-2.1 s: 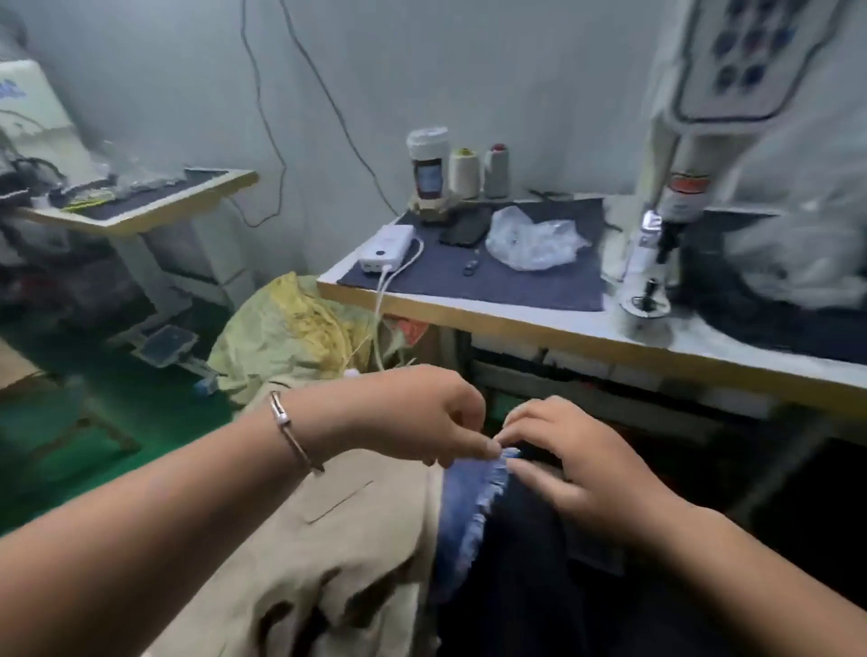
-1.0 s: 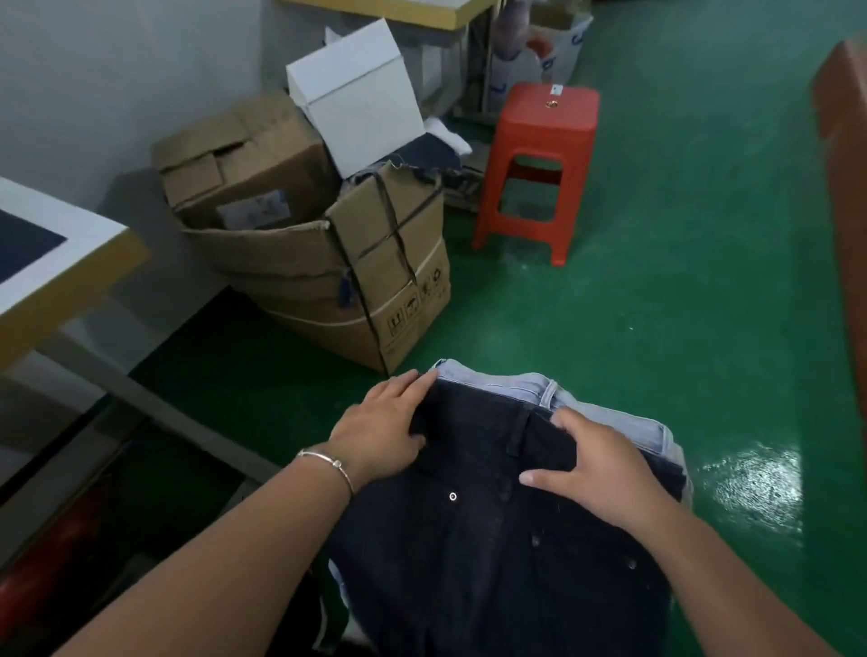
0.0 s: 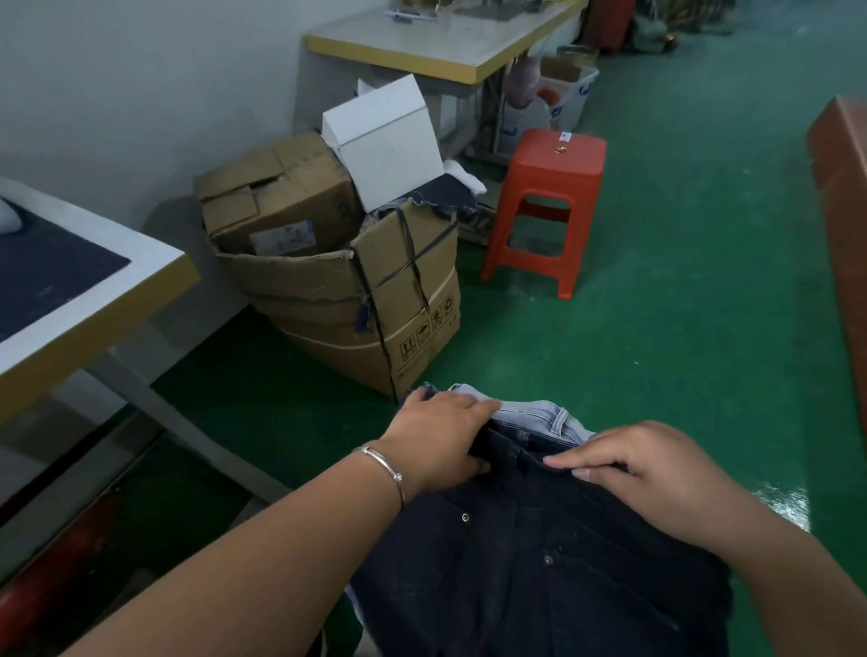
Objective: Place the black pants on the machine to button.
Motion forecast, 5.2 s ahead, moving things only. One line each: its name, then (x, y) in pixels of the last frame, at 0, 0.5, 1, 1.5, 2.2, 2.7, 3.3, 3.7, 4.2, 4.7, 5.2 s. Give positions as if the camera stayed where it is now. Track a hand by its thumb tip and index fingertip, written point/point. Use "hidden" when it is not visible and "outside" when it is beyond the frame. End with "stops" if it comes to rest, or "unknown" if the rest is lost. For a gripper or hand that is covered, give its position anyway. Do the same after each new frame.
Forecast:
black denim pants: (528, 549) (511, 562) (515, 550) hidden outside outside outside outside outside outside outside
left hand: (486, 456)/(500, 390) (411, 493)/(407, 492) (413, 446)/(388, 455) unknown
right hand: (568, 469)/(538, 462) (580, 551)/(582, 527) (628, 490)/(619, 476) outside outside outside outside outside outside outside outside

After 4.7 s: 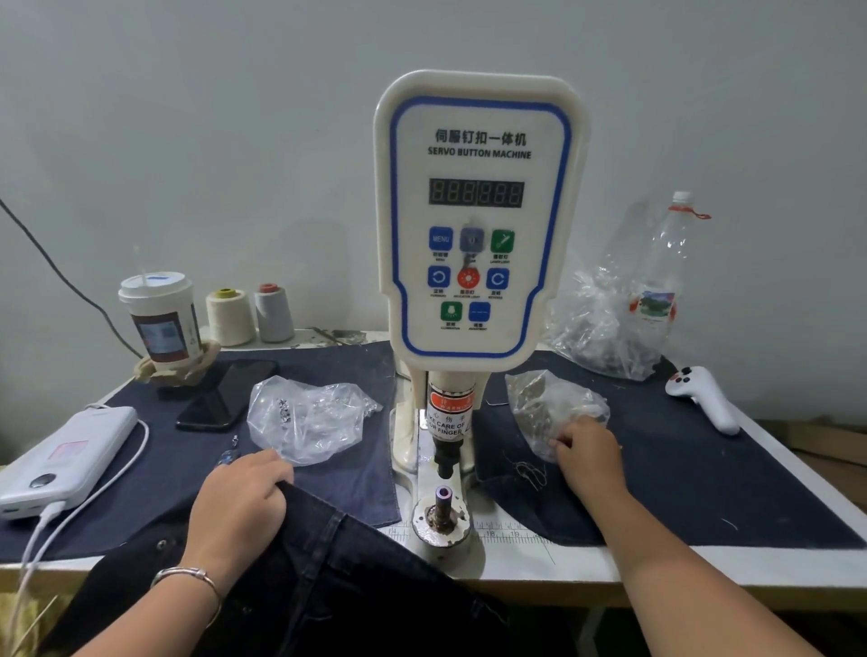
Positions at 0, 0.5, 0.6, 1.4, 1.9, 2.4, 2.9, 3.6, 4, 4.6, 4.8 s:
black denim pants: (301, 589) (307, 586) (311, 586) (304, 595) (305, 603) (306, 604) (310, 608) (285, 596) (280, 558) (270, 572) (274, 573)
right hand: (554, 440)/(555, 448) (556, 435)/(557, 443) (557, 438)/(557, 442) (576, 427)/(573, 435) (447, 490)/(451, 494) (446, 486)/(444, 485) (455, 488)/(450, 484) (304, 437)/(289, 436) (300, 405)/(302, 399) (296, 404)/(296, 414) (297, 400)/(300, 407)

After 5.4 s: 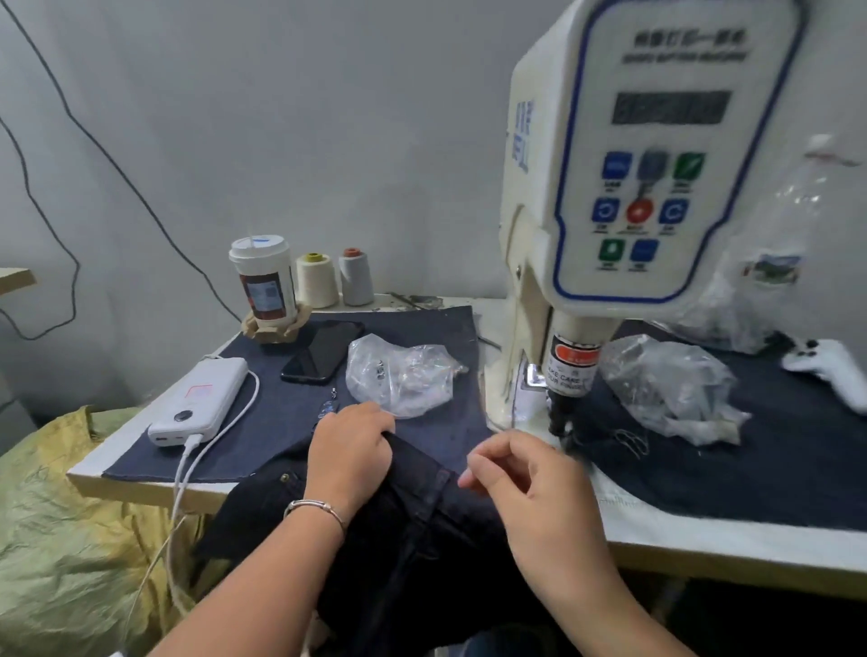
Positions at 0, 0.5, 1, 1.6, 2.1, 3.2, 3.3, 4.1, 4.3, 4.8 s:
black denim pants: (400, 549) (407, 544) (406, 546) (405, 552) (403, 560) (412, 566) (420, 573) outside outside outside
small silver rivet tack: hidden hidden (674, 476) (616, 459) (558, 443) hidden hidden hidden hidden hidden
left hand: (372, 439)/(383, 446) (370, 444)/(383, 447) (370, 441)/(383, 445) (371, 441)/(386, 447) (373, 443)/(383, 449) (371, 425)/(391, 444) (390, 429)/(404, 458) (582, 469)/(593, 474) outside/(674, 625) outside
right hand: (469, 459)/(466, 475) (699, 453)/(689, 456) (686, 481)/(670, 456) (632, 446)/(635, 446) (555, 442)/(561, 442) (612, 493)/(615, 502) (607, 521)/(612, 533) outside (811, 644)/(777, 597) (822, 650)/(764, 581)

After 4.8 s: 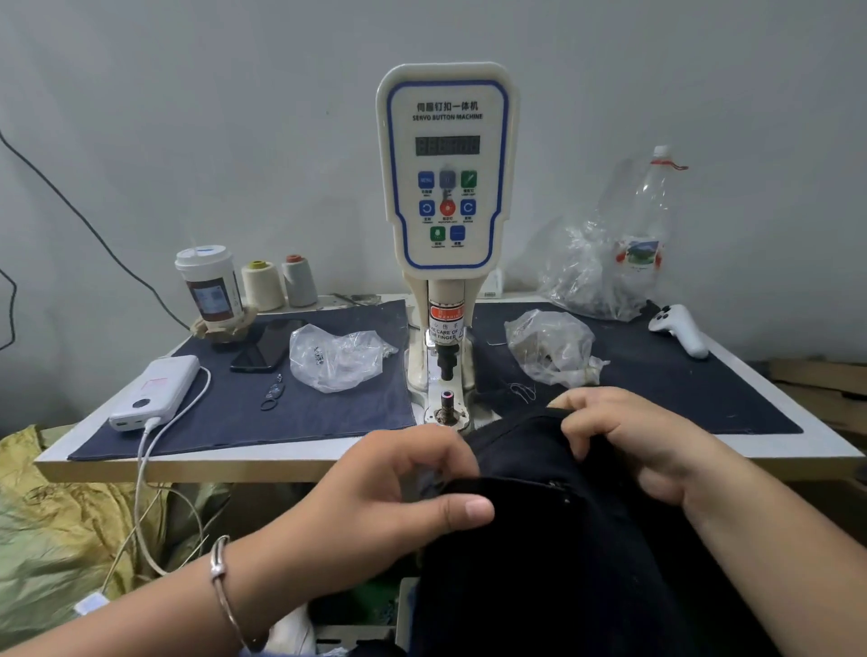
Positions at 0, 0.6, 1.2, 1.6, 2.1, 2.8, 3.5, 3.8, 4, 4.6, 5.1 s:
black denim pants: (542, 555) (489, 560) (484, 522) (487, 491) (477, 488) (476, 493) (474, 492) (473, 489) (476, 491) (477, 497) (468, 542)
left hand: (494, 505)/(463, 505) (466, 449)/(440, 472) (433, 432)/(416, 446) (418, 394)/(411, 406) (416, 395)/(409, 406) (417, 399)/(411, 409) (418, 400)/(412, 410) (417, 398)/(415, 407) (417, 398)/(411, 408) (418, 407)/(407, 418) (461, 462)/(468, 431)
right hand: (572, 469)/(549, 440) (507, 491)/(517, 494) (499, 450)/(494, 448) (480, 390)/(486, 378) (479, 393)/(491, 377) (483, 395)/(492, 382) (484, 396)/(493, 382) (483, 396)/(493, 382) (483, 396)/(493, 382) (483, 420)/(494, 396) (433, 457)/(438, 424)

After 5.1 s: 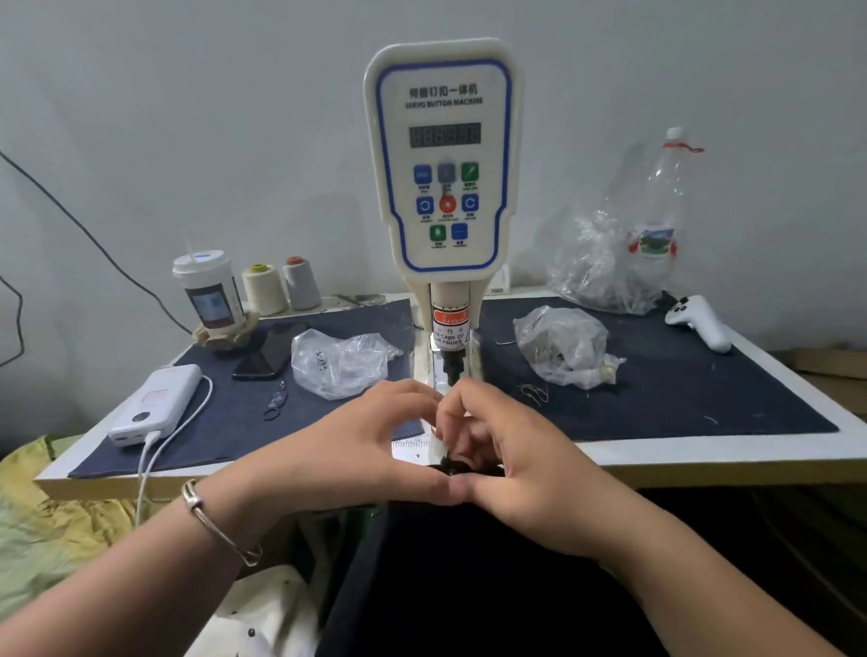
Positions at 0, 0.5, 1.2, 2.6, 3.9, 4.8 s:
black denim pants: (481, 576) (407, 565) (401, 546) (343, 490) (373, 493) (371, 494)
left hand: (470, 488)/(477, 448) (435, 471)/(438, 453) (321, 450)/(314, 431) (328, 373)/(324, 386) (352, 388)/(337, 412) (349, 389)/(335, 413)
right hand: (440, 479)/(444, 443) (508, 506)/(488, 406) (473, 462)/(446, 446) (572, 364)/(553, 369) (552, 363)/(556, 367) (560, 368)/(558, 371)

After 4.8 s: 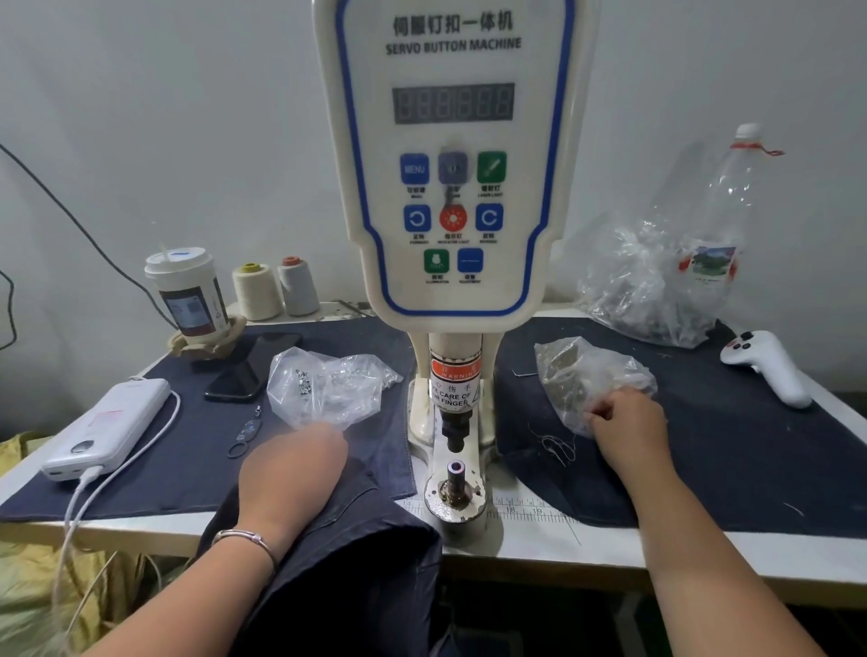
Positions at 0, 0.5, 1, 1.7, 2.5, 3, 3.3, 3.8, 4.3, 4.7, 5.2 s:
black denim pants: (345, 569) (341, 573) (345, 563) (339, 580) (347, 584) (357, 581) (355, 589) (353, 553) stops
left hand: (331, 429)/(310, 461) (332, 429)/(312, 465) (334, 430)/(310, 461) (330, 430)/(310, 463) (330, 433)/(309, 465) (331, 429)/(310, 461) (337, 424)/(323, 448) (339, 472)/(314, 474) (341, 474)/(312, 475) (342, 474)/(312, 476) (344, 458)/(318, 475)
right hand: (592, 415)/(588, 419) (596, 397)/(597, 405) (593, 394)/(593, 395) (464, 456)/(469, 447) (471, 450)/(474, 438) (495, 490)/(488, 476) (334, 413)/(295, 412) (325, 386)/(324, 368) (325, 384)/(320, 379) (320, 382)/(311, 383) (309, 370)/(316, 366)

